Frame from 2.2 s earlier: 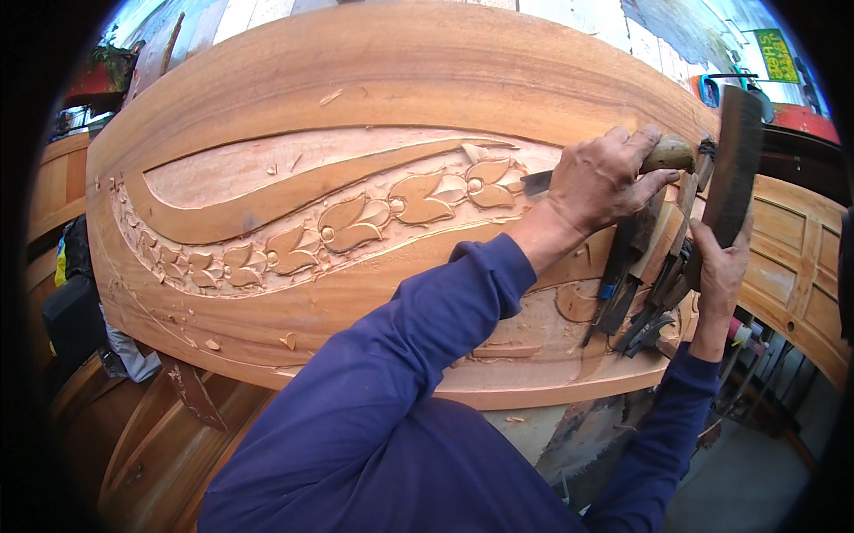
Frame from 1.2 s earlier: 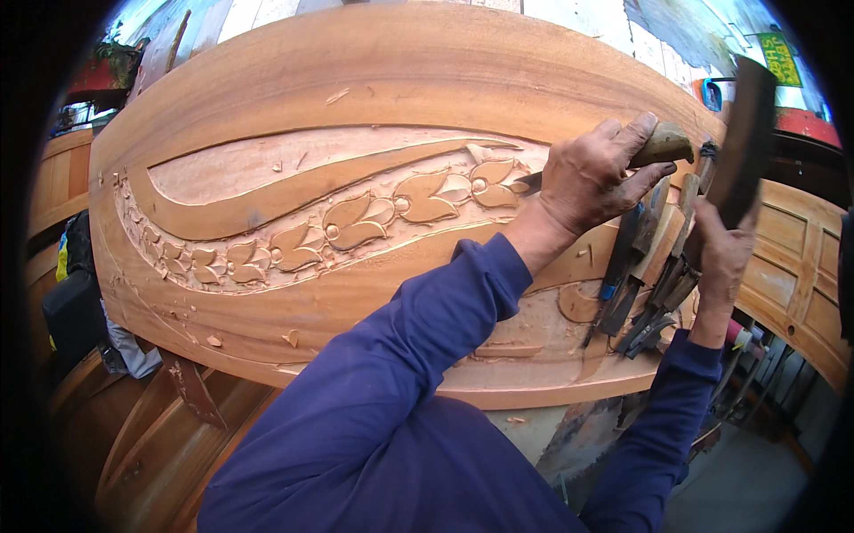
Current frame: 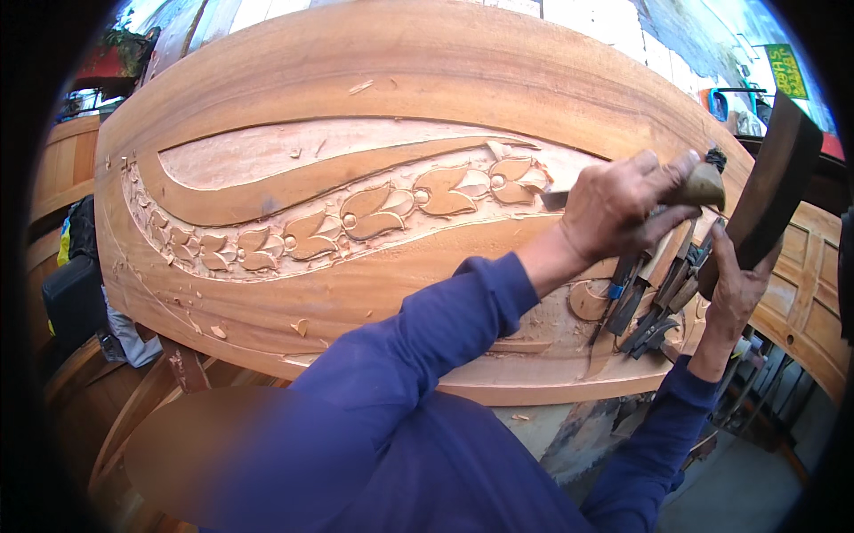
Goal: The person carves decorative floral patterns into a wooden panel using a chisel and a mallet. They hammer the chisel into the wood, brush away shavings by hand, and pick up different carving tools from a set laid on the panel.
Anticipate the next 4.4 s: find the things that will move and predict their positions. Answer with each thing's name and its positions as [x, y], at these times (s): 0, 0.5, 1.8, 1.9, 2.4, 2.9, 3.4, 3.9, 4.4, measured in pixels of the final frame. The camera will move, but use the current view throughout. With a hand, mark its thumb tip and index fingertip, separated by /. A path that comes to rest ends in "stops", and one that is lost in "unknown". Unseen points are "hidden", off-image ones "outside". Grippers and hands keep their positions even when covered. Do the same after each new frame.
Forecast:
dark wooden block mallet: [769, 189] [776, 203] [737, 147] [711, 141] [709, 106] [748, 185] [709, 337] [715, 339] [742, 298]
wide flat chisel with wooden handle: [651, 191] [641, 171] [632, 160] [629, 158] [618, 130] [567, 102] [511, 229] [628, 262] [632, 192]
left hand: [687, 218]/[692, 151] [681, 199]/[682, 141] [670, 183]/[657, 124] [667, 183]/[653, 124] [653, 150]/[631, 88] [581, 127]/[549, 65] [537, 228]/[569, 201] [652, 303]/[663, 259] [671, 220]/[669, 177]
right hand: [718, 232]/[758, 208] [732, 235]/[761, 219] [697, 209]/[729, 167] [693, 207]/[723, 159] [700, 183]/[730, 129] [698, 261]/[746, 225] [653, 364]/[701, 348] [660, 364]/[699, 347] [698, 320]/[731, 306]

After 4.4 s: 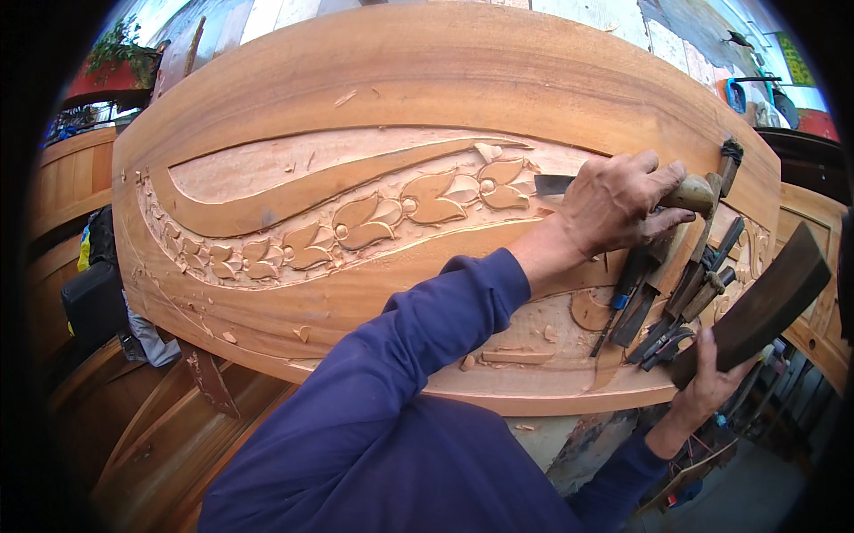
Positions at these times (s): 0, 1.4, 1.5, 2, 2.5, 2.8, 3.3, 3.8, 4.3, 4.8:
dark wooden block mallet: [761, 306] [725, 165] [736, 165] [734, 126] [697, 67] [709, 82] [763, 308] [762, 290] [729, 255] [726, 239]
wide flat chisel with wooden handle: [638, 191] [630, 170] [629, 168] [627, 151] [603, 114] [578, 107] [642, 240] [638, 221] [641, 217] [638, 212]
left hand: [682, 221]/[678, 173] [680, 196]/[668, 139] [679, 192]/[667, 134] [673, 174]/[650, 102] [642, 124]/[602, 65] [638, 148]/[581, 59] [683, 297]/[671, 240] [683, 268]/[669, 217] [686, 264]/[672, 210] [685, 261]/[672, 203]
right hand: [712, 331]/[748, 315] [696, 232]/[731, 192] [699, 228]/[737, 191] [709, 213]/[745, 163] [709, 166]/[727, 93] [710, 182]/[742, 109] [716, 330]/[758, 315] [709, 323]/[751, 308] [675, 300]/[725, 278] [677, 291]/[724, 265]

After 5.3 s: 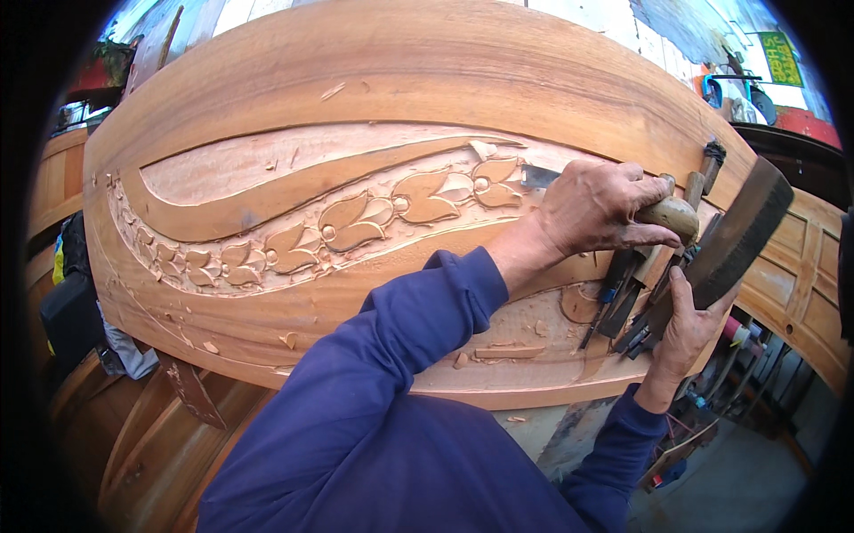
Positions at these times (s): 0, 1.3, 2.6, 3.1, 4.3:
dark wooden block mallet: [737, 237] [736, 258] [706, 292] [689, 313] [478, 348]
wide flat chisel with wooden handle: [624, 204] [625, 206] [608, 248] [591, 258] [280, 261]
left hand: [666, 248]/[665, 186] [663, 253]/[662, 193] [626, 300]/[646, 241] [598, 321]/[630, 261] [302, 264]/[275, 237]
right hand: [668, 273]/[715, 254] [667, 282]/[718, 266] [640, 314]/[696, 312] [615, 332]/[659, 323] [503, 370]/[541, 333]

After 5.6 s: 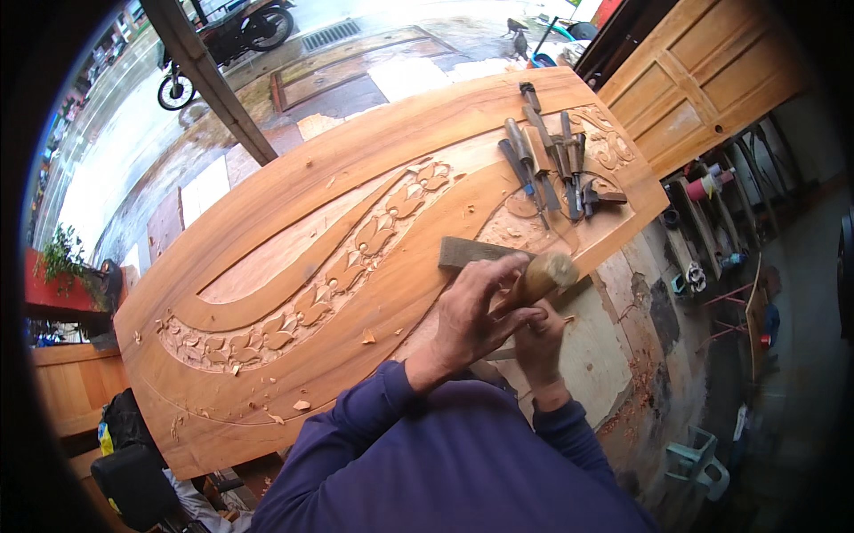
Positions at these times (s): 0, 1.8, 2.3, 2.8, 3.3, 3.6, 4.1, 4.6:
dark wooden block mallet: [483, 257] [483, 257] [483, 257] [483, 257] [483, 257] [490, 255] [469, 104] [548, 100]
wide flat chisel with wooden handle: [531, 286] [557, 165] stops
narrow gouge with wooden handle: [578, 163] [537, 159] [419, 128] [447, 116] [444, 118] [439, 123] [446, 128] [471, 119]
left hand: [528, 311]/[511, 254] [465, 240]/[445, 208] [416, 124]/[418, 116] [476, 114]/[462, 127] [471, 113]/[457, 128] [463, 116]/[451, 126] [468, 126]/[461, 134] [498, 129]/[480, 131]
right hand: [506, 308]/[509, 299] [554, 220]/[553, 219] [524, 303]/[519, 258] [522, 302]/[528, 257] [524, 302]/[529, 260] [525, 298]/[537, 259] [529, 143]/[518, 100] [542, 157]/[562, 126]

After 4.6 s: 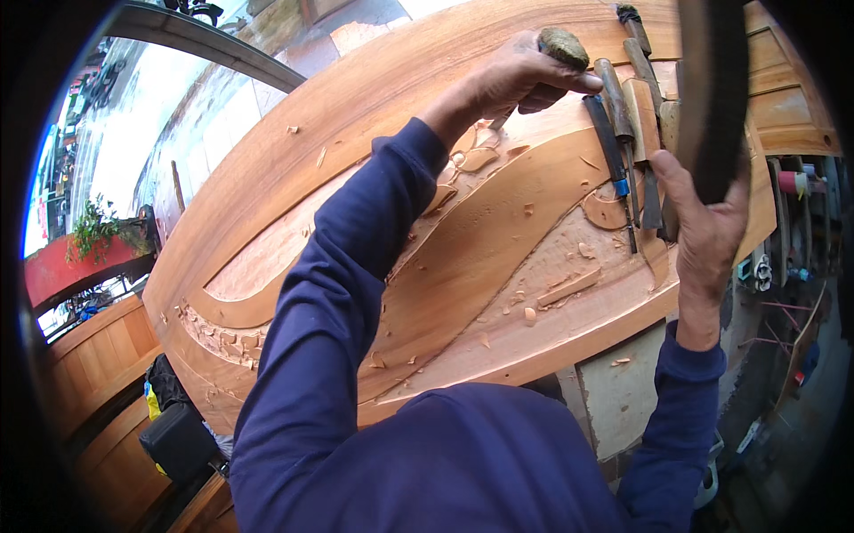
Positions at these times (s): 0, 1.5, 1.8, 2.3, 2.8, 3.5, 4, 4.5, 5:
dark wooden block mallet: [714, 87] [738, 93] [801, 142] [537, 59] [671, 264] [669, 249] [669, 246] [669, 246] [683, 205]
narrow gouge with wooden handle: [542, 69] [508, 70] [500, 69] [488, 81] [410, 96] [480, 49] [483, 50] [481, 49] [489, 65]
left hand: [591, 89]/[557, 85] [573, 79]/[534, 87] [556, 73]/[519, 88] [531, 92]/[512, 101] [409, 96]/[408, 64] [515, 20]/[499, 23] [521, 29]/[509, 39] [521, 19]/[502, 37] [535, 41]/[518, 64]
right hand: [661, 164]/[705, 118] [694, 157]/[732, 113] [754, 106]/[767, 71] [640, 142]/[623, 69] [600, 322]/[641, 293] [604, 313]/[645, 284] stops

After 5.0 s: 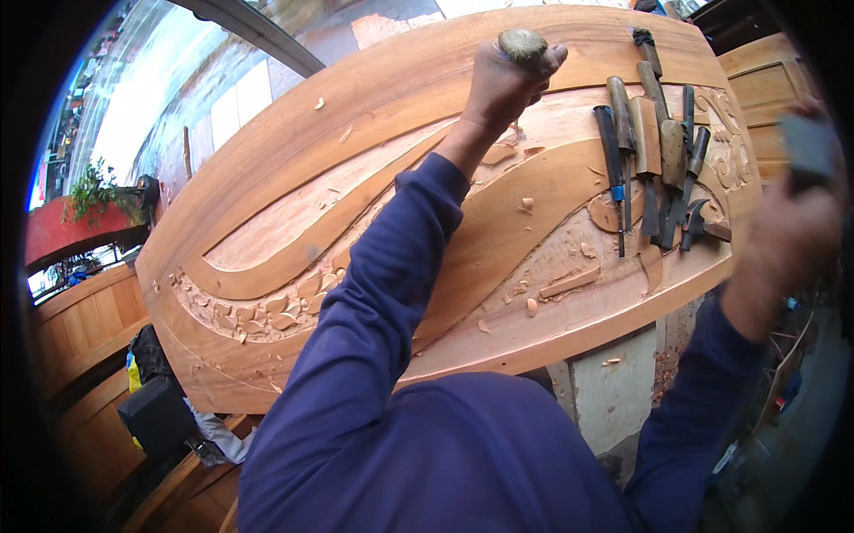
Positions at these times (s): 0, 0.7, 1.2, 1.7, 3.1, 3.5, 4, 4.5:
dark wooden block mallet: [683, 211] [706, 129] [668, 115] [619, 101] [789, 132] [529, 62] [540, 306] [552, 301]
narrow gouge with wooden handle: [519, 69] [494, 73] [503, 74] [501, 62] [494, 80] [497, 94] [305, 108] [284, 341]
left hand: [564, 53]/[545, 72] [521, 39]/[507, 51] [533, 58]/[524, 65] [534, 36]/[527, 56] [539, 58]/[516, 76] [536, 89]/[523, 103] [323, 71]/[329, 96] [308, 319]/[270, 312]

